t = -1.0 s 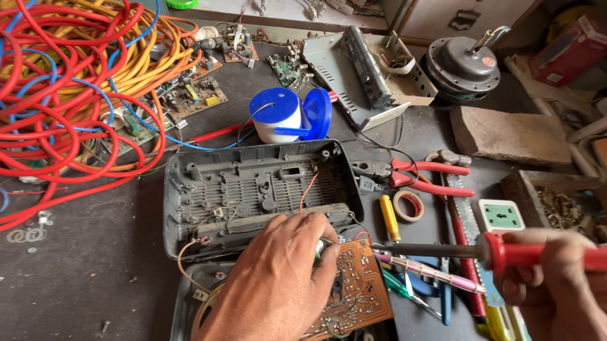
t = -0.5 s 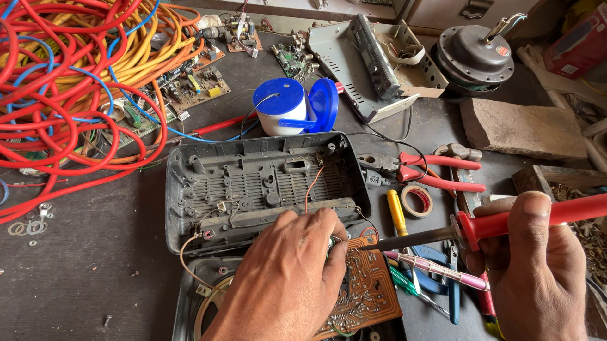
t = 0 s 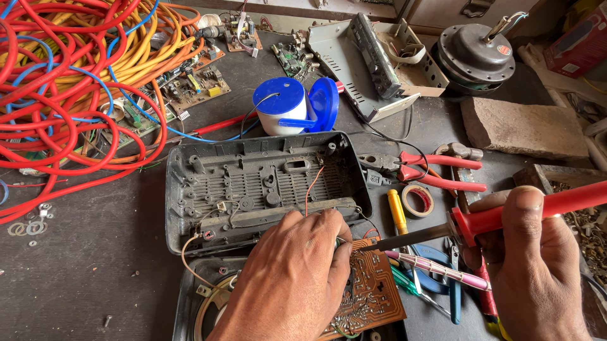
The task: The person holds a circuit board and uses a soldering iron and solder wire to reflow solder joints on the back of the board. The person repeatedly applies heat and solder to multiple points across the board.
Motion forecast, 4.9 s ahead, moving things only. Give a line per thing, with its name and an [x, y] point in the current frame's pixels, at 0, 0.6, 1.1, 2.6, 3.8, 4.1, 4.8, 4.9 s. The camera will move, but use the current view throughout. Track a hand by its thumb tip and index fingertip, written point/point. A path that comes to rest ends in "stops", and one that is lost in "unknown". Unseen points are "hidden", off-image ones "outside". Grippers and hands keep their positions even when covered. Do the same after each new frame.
red-handled soldering iron: [477, 224] [469, 218] [467, 211] [484, 210] stops
left hand: [346, 251]/[334, 239] [348, 248]/[333, 241] [350, 247]/[336, 239] [318, 281]/[318, 240] [336, 319]/[317, 243] [330, 303]/[317, 243] stops
right hand: [528, 196]/[480, 216] [515, 189]/[471, 212] [513, 179]/[472, 206] [544, 178]/[488, 199] [537, 181]/[484, 206] [529, 180]/[477, 205] [533, 179]/[479, 206] [534, 179]/[480, 206]

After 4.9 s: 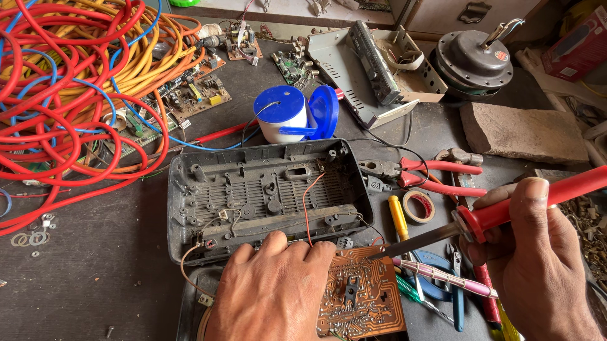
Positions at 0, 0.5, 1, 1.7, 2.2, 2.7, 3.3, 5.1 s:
red-handled soldering iron: [483, 220] [480, 220] [480, 222] [480, 225] [488, 231] [482, 233] [489, 241] hidden
brown circuit board: [354, 294] [353, 294] [354, 293] [353, 294] [355, 293] [354, 292] [354, 292] [355, 273]
left hand: [332, 310]/[319, 247] [343, 318]/[319, 251] [334, 309]/[319, 246] [335, 313]/[317, 250] [341, 321]/[312, 257] [341, 325]/[312, 261] [339, 325]/[311, 262] [312, 277]/[320, 255]
right hand: [536, 185]/[482, 212] [531, 186]/[480, 211] [528, 192]/[477, 219] [533, 194]/[483, 219] [553, 204]/[496, 217] [540, 202]/[489, 217] [553, 213]/[500, 223] [579, 193]/[528, 215]

